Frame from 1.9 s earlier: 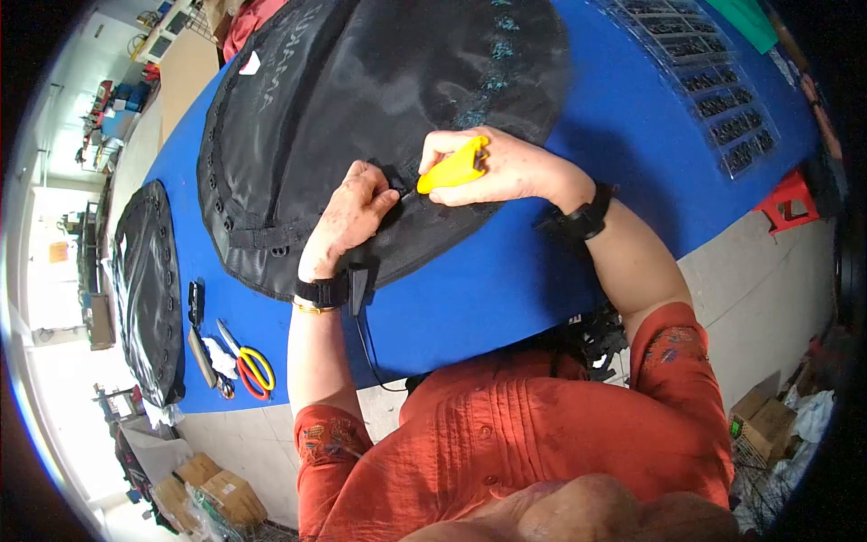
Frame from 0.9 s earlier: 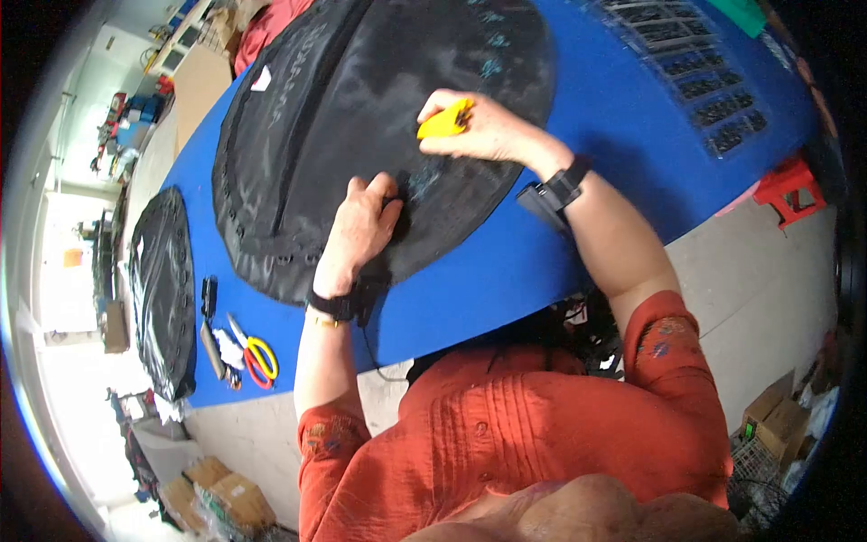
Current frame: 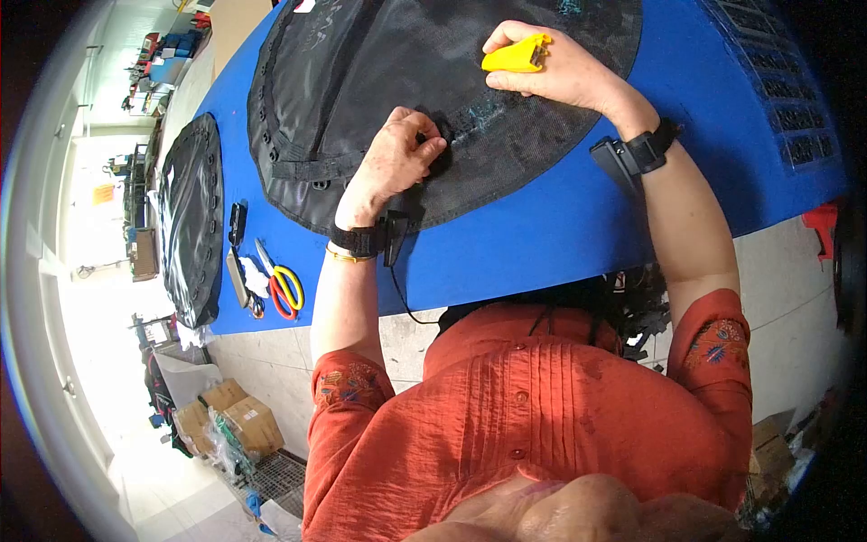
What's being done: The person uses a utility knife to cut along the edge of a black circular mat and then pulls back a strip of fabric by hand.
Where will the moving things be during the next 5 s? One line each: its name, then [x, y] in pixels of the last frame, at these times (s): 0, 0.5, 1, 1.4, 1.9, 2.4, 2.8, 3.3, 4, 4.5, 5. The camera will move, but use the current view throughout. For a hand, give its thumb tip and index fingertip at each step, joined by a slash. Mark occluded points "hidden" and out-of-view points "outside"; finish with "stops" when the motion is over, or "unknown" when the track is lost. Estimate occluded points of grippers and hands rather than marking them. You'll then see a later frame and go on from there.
yellow utility knife: [515, 56] [513, 56] [511, 62] [505, 84] [573, 242] [573, 278] [576, 278] [552, 266] [511, 256] [512, 253] [503, 258]
round black mat with logo: [433, 61] [433, 61] [433, 61] [411, 68] [424, 92] [434, 101] [434, 111] [437, 119] [442, 128] stops
black webbing strip: [341, 167] [338, 163] [330, 162] [321, 171] [339, 206] [352, 224] [361, 219] stops
left hand: [443, 143]/[432, 142] [447, 142]/[437, 134] [442, 141]/[434, 139] [441, 140]/[431, 140] [470, 176]/[459, 175] [466, 201]/[460, 192] [466, 205]/[458, 199] stops
right hand: [493, 80]/[495, 57] [485, 82]/[490, 57] [490, 88]/[487, 63] [476, 114]/[478, 85] [544, 256]/[544, 214] [561, 295]/[551, 246] [585, 279]/[557, 236] [547, 305]/[554, 238] [522, 261]/[513, 243] [520, 252]/[509, 219] [511, 260]/[500, 230]

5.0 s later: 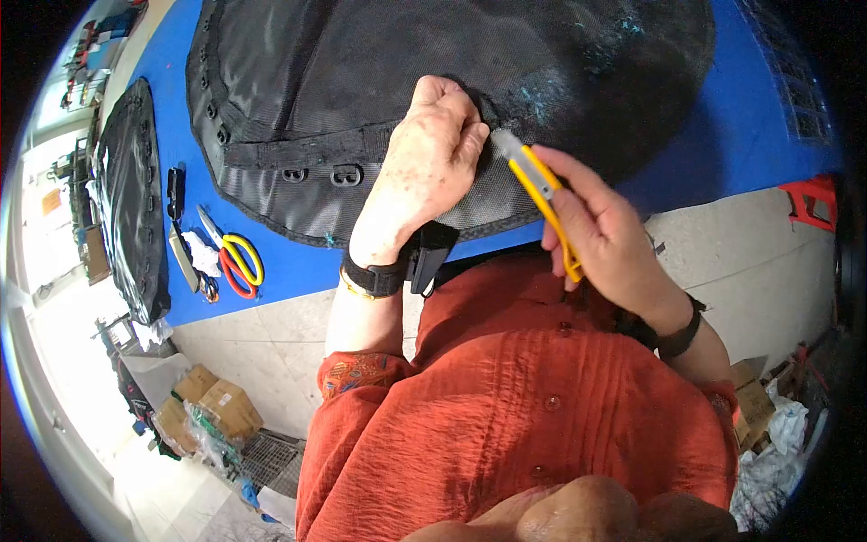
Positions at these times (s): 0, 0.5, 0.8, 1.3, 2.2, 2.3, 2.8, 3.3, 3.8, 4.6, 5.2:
yellow utility knife: [542, 196] [558, 187] [554, 183] [549, 180] [545, 175] [546, 176] [574, 177] [572, 163] [573, 161] [562, 165] [552, 165]
black webbing strip: [348, 145] [350, 145] [352, 144] [352, 145] [351, 148] [351, 148] [312, 154] [358, 141] [361, 142] [360, 146] [355, 147]
left hand: [481, 129]/[472, 120] [484, 129]/[475, 120] [491, 125]/[482, 116] [485, 127]/[476, 119] [485, 127]/[475, 120] [484, 127]/[475, 122] [408, 126]/[404, 122] [495, 128]/[480, 116] [506, 125]/[499, 107] [487, 129]/[480, 119] [483, 129]/[474, 118]
right hand: [556, 199]/[533, 162] [570, 191]/[550, 151] [559, 192]/[546, 149] [555, 192]/[541, 147] [548, 190]/[536, 148] [550, 194]/[536, 153] [583, 194]/[568, 148] [582, 178]/[569, 132] [581, 177]/[569, 133] [571, 183]/[554, 135] [560, 183]/[547, 138]

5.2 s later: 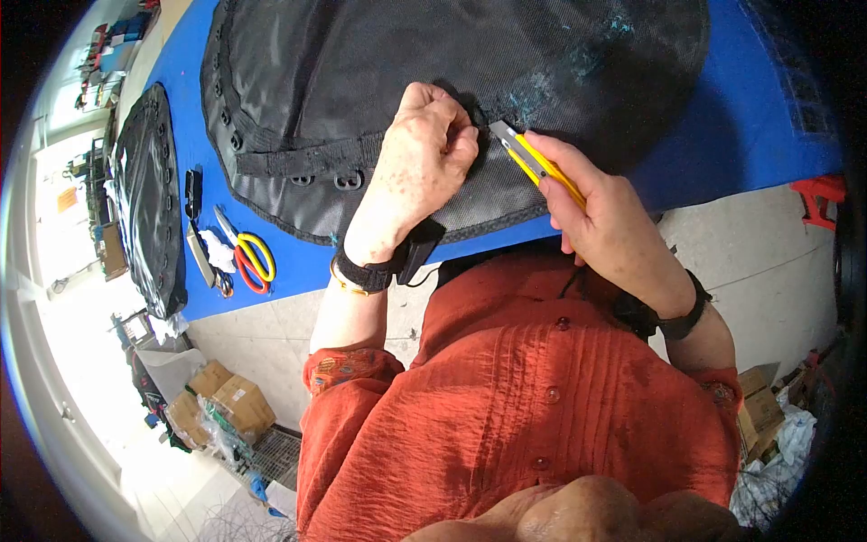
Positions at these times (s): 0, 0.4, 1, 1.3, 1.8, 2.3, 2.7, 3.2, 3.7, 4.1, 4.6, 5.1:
yellow utility knife: [539, 167] [545, 142] [532, 123] [527, 121] [527, 126] [539, 141] [536, 146] [529, 130] [520, 137] [534, 148] [525, 134] [524, 135]
left hand: [473, 134]/[464, 123] [473, 121]/[442, 110] [459, 125]/[441, 128] stops
right hand: [547, 184]/[534, 140] [562, 165]/[544, 119] [542, 140]/[525, 97] [539, 137]/[519, 97] [539, 141]/[518, 102] [549, 158]/[527, 117] [549, 161]/[528, 119] [540, 147]/[517, 104] [546, 162]/[510, 116] [553, 163]/[525, 121] [542, 150]/[515, 109] [539, 151]/[513, 111]

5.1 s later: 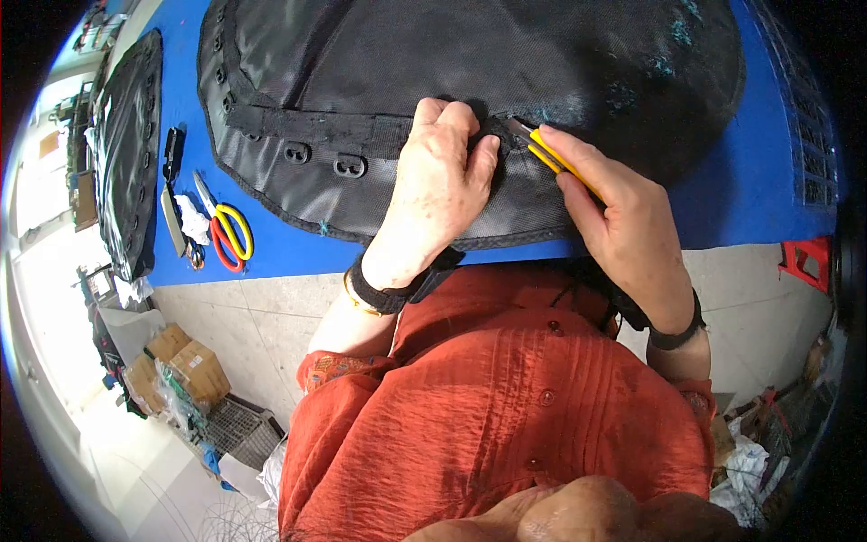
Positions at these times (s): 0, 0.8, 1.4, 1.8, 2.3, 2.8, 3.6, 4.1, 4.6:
yellow utility knife: [555, 159] [564, 186] [556, 158] [558, 164] [558, 172] [580, 196] [631, 145] stops
black webbing strip: [360, 133] [358, 133] [358, 133] [356, 135] [356, 134] [350, 139] [323, 167] [325, 162] [331, 159]
left hand: [491, 139]/[471, 129] [489, 140]/[469, 130] [488, 141]/[469, 133] [487, 140]/[468, 133] [485, 138]/[465, 129] [483, 143]/[465, 127] [395, 173]/[369, 167] [396, 171]/[375, 177] [392, 178]/[375, 180]
right hand: [565, 178]/[551, 133] [574, 205]/[562, 162] [560, 173]/[548, 127] [563, 179]/[551, 132] [564, 189]/[550, 147] [579, 209]/[571, 164] [634, 155]/[634, 107] stops

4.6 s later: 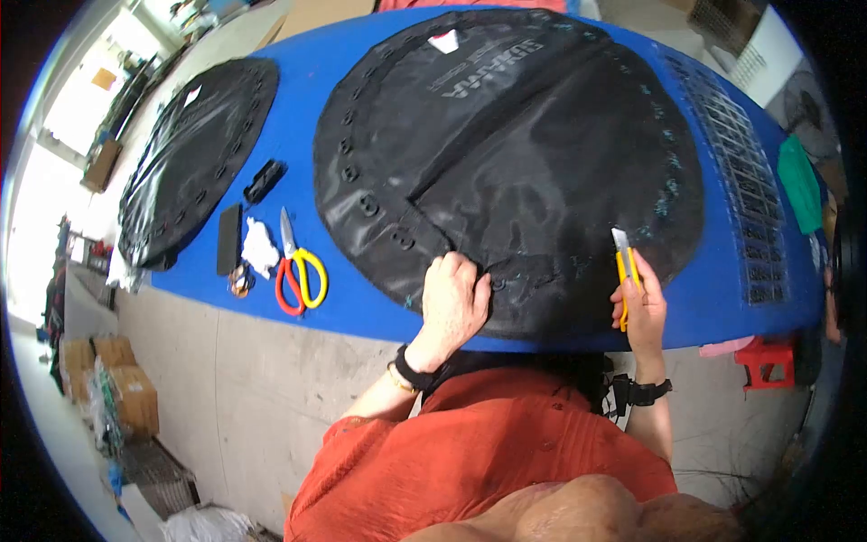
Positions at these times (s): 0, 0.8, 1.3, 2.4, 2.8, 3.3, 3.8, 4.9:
yellow utility knife: [626, 274] [627, 273] [630, 275] [623, 273] [623, 270] [586, 279] [576, 275] [590, 294]
black webbing strip: [447, 252] [443, 252] [447, 249] [472, 243] [481, 255] [473, 248] stops
left hand: [487, 278]/[474, 276] [488, 281]/[477, 281] [487, 281]/[475, 278] [497, 281]/[488, 254] [550, 265]/[532, 247] [540, 263]/[529, 264] [539, 265]/[529, 263] [545, 269]/[528, 268]
right hand: [628, 280]/[632, 253] [628, 283]/[633, 255] [629, 285]/[632, 257] [625, 284]/[630, 255] [623, 285]/[628, 256] [588, 292]/[590, 261] [580, 290]/[579, 260] [592, 304]/[591, 277]

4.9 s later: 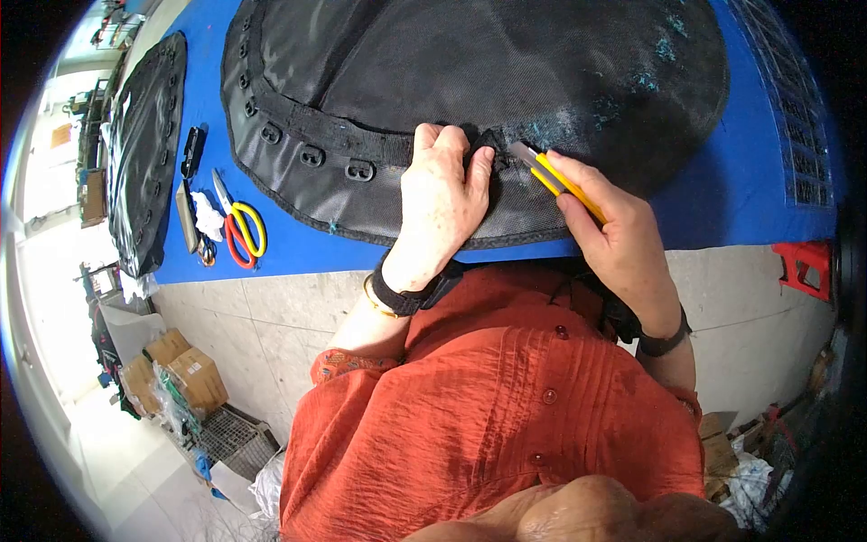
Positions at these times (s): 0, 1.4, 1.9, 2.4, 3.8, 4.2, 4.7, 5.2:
yellow utility knife: [558, 182] [550, 196] [555, 202] [539, 161] [546, 199] [557, 206] [614, 143] [609, 131]
black webbing strip: [373, 146] [373, 148] [373, 150] [373, 150] [371, 152] [364, 167] [339, 173] [372, 164]
left hand: [490, 149]/[464, 153] [480, 150]/[459, 154] [475, 151]/[456, 151] [475, 153]/[458, 155] [470, 151]/[456, 150] [447, 154]/[431, 147] [430, 182]/[417, 152] [504, 210]/[478, 147]
right hand: [564, 197]/[556, 155] [556, 210]/[546, 171] [560, 214]/[553, 176] [546, 177]/[541, 135] [552, 212]/[545, 171] [559, 220]/[554, 182] [611, 151]/[612, 111] [613, 141]/[612, 103]

